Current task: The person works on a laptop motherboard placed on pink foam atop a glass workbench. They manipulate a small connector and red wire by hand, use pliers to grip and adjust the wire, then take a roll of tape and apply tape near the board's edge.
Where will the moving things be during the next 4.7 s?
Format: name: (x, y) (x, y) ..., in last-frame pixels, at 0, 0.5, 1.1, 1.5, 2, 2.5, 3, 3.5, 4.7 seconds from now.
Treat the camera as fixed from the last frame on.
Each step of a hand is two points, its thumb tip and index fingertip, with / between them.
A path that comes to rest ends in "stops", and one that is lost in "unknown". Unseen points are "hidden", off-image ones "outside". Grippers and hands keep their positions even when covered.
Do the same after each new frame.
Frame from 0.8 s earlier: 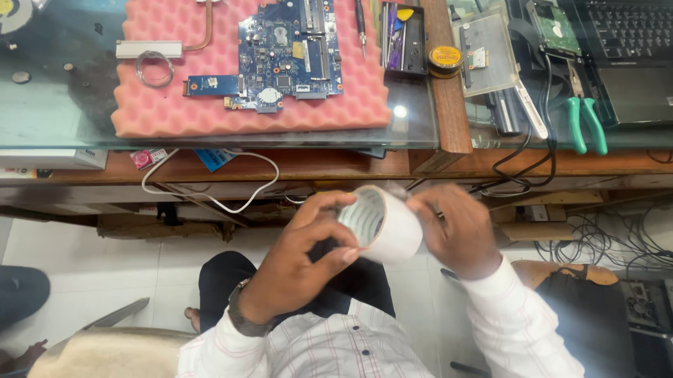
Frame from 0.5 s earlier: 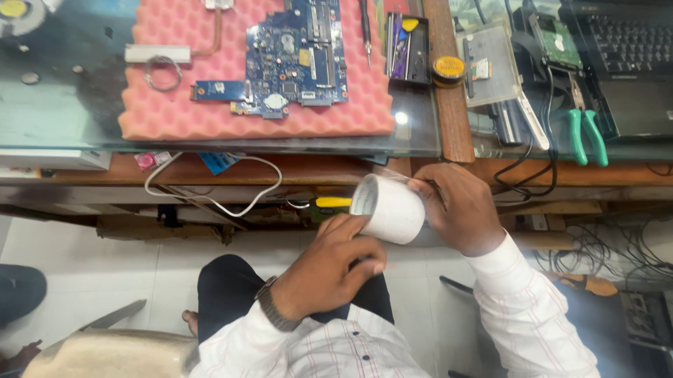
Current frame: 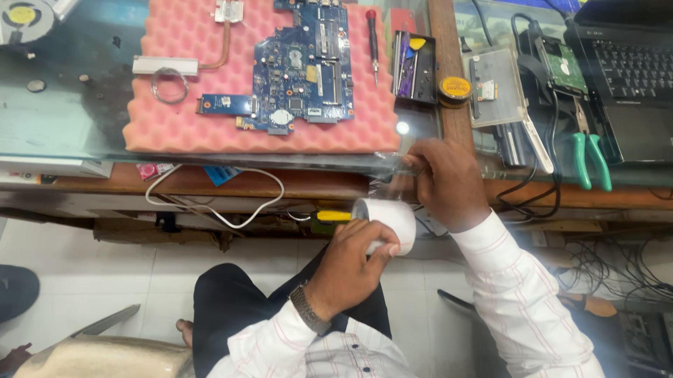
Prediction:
roll of clear tape: (385, 226) (383, 216) (381, 224) (389, 231) (398, 237) (397, 241) (399, 241) (398, 239) (405, 246)
white utility knife: (536, 143) (536, 143) (536, 143) (536, 143) (542, 142) (546, 146) (547, 148) (551, 162) (458, 184)
left hand: (396, 249)/(394, 245) (389, 243)/(385, 241) (384, 243)/(382, 239) (389, 246)/(387, 240) (394, 232)/(392, 229) (395, 226)/(393, 222) (399, 221)/(393, 218) (397, 220)/(393, 217) (406, 226)/(397, 221)
right hand: (410, 157)/(415, 152) (382, 160)/(412, 129) (574, 120)/(579, 117) (577, 142)/(585, 145) (549, 151)/(564, 136) (550, 154)/(545, 135) (541, 160)/(555, 144) (547, 195)/(557, 165) (451, 192)/(460, 196)

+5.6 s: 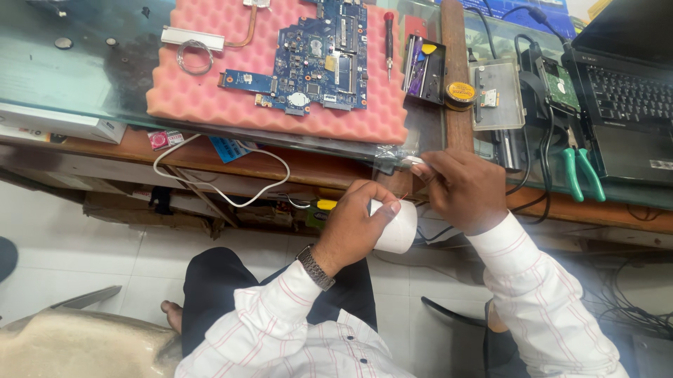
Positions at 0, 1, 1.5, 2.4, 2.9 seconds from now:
roll of clear tape: (393, 226) (388, 219) (389, 220) (390, 223) (388, 260)
white utility knife: (423, 166) (411, 147) (400, 156) (390, 166) (550, 144)
left hand: (395, 205)/(388, 205) (389, 203)/(384, 199) (391, 204)/(387, 201) (393, 205)/(387, 202) (390, 236)/(385, 234)
right hand: (418, 165)/(425, 160) (415, 172)/(402, 150) (414, 174)/(401, 153) (417, 180)/(402, 156) (543, 146)/(550, 127)

